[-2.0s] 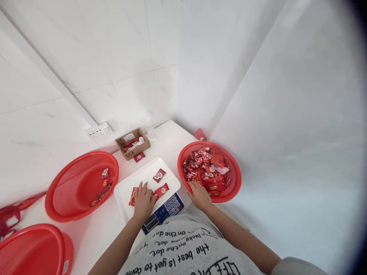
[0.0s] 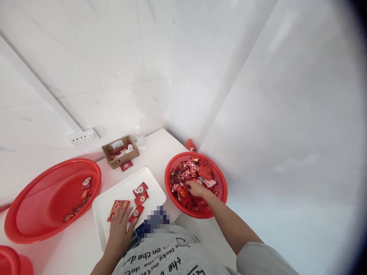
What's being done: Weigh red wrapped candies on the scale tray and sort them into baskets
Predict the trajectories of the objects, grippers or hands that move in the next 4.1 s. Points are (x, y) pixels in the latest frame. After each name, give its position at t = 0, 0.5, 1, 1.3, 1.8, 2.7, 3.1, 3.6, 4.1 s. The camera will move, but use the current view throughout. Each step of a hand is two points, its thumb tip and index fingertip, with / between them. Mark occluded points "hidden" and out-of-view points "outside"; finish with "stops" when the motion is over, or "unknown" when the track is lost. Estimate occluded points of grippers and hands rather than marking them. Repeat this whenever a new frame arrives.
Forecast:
large red and gold candy packet: (118, 209) (118, 209) (118, 209) (118, 209) (118, 209) (112, 205) (115, 203) (119, 197) (124, 195)
red candy with white emblem: (140, 189) (140, 189) (140, 189) (140, 189) (140, 189) (140, 189) (140, 189) (139, 196) (142, 200)
small dark red candy: hidden (194, 181) (141, 207) (130, 215) stops
left hand: (132, 219)/(133, 208) (137, 217)/(138, 207) (136, 221)/(136, 210) (132, 222)/(133, 210) (139, 213)/(137, 200) (139, 204)/(134, 191) (139, 199)/(131, 189) (137, 203)/(134, 190) (141, 207)/(139, 194)
right hand: (189, 190)/(185, 188) (193, 180)/(191, 178) (162, 195)/(160, 192) (169, 199)/(168, 189) (170, 202)/(172, 191) stops

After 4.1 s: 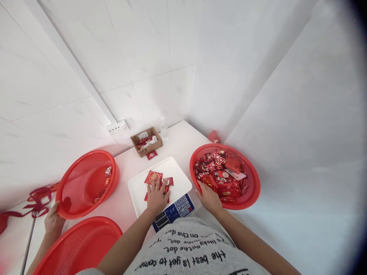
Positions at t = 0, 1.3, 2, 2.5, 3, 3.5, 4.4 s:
red plastic basket: (77, 247) (80, 254) (88, 199) (95, 191) stops
small dark red candy: (178, 188) (178, 188) (178, 188) (139, 216) (135, 209) (132, 204) hidden
left hand: (169, 191)/(166, 180) (127, 238)/(121, 217) (112, 211)/(121, 191) (158, 200)/(155, 185) (157, 194)/(158, 189) (147, 194)/(148, 187) (144, 202)/(150, 196)

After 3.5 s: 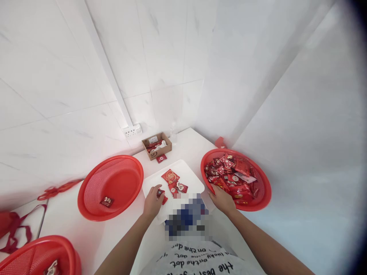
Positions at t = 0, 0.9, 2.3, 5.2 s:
large red and gold candy packet: (170, 177) (170, 177) (170, 180) (112, 181)
red candy with white emblem: (182, 187) (182, 187) (178, 183) (129, 180)
small red candy packet: (162, 198) (161, 197) (121, 189) hidden
small dark red candy: (159, 193) hidden (119, 201) (119, 201)
left hand: (163, 193)/(162, 186) (159, 201)/(165, 195) (179, 185)/(177, 181) unknown

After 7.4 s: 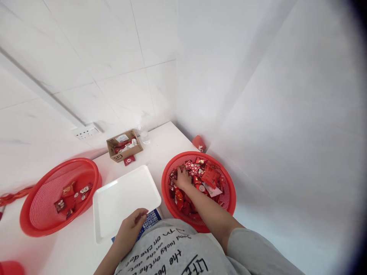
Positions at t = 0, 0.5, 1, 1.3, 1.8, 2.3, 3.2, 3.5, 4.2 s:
dark red candy with white print: hidden hidden (169, 189) (130, 197) (103, 205) (103, 205) (103, 205) (103, 205) (107, 201)
dark brown-red candy: hidden hidden hidden (111, 227) (49, 246) stops
small dark red candy: hidden hidden hidden hidden (113, 214) (104, 217) stops
red candy with white dots: hidden hidden hidden hidden hidden hidden (171, 173) (131, 198) (130, 198)
left hand: (147, 215)/(149, 212) (150, 221)/(152, 219) (143, 226)/(146, 218) (134, 231)/(138, 222) (118, 227)/(124, 222) (124, 220)/(121, 204) (127, 222)/(121, 204) (124, 222)/(116, 205) (136, 211)/(136, 195)
right hand: (173, 180)/(177, 168) (177, 177)/(177, 173) (167, 183)/(168, 182) (138, 195)/(141, 193) (132, 206)/(134, 198) (164, 183)/(165, 177) (174, 183)/(175, 175) (146, 199)/(147, 189) (157, 200)/(159, 189)

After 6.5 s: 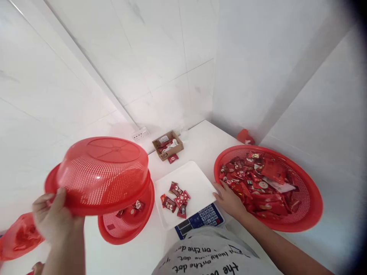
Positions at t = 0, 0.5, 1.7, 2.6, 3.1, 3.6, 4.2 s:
red plastic basket: hidden (121, 174) (127, 184) stops
dark brown-red candy: (170, 205) (170, 205) (170, 205) (148, 180) (143, 176) stops
red candy with white dots: (182, 199) (182, 199) (182, 199) (182, 199) (182, 199) (182, 199) (189, 194)

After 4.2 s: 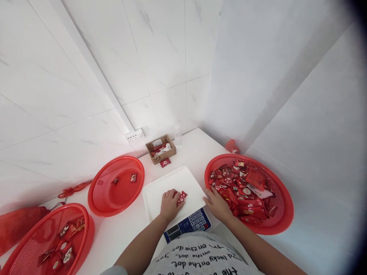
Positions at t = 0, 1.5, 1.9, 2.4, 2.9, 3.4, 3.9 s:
red candy with white dots: (182, 197) (128, 181) stops
red candy with white dots: hidden hidden hidden hidden (229, 166) (163, 195) (163, 195)
red and white candy: hidden hidden hidden (223, 174) (233, 165) (181, 187) (179, 185)
large plain red candy packet: hidden hidden hidden hidden (232, 183) (182, 204) (179, 208)
left hand: (183, 201)/(180, 194) (163, 200)/(158, 191) (165, 206)/(161, 196) (169, 206)/(165, 196) (176, 207)/(174, 196) (174, 216)/(168, 200) (181, 216)/(175, 197)
right hand: (205, 198)/(203, 189) (217, 182)/(220, 173) (216, 185)/(217, 171) (225, 179)/(219, 171) (226, 169)/(225, 165) (185, 181)/(184, 177) (185, 204)/(183, 198)

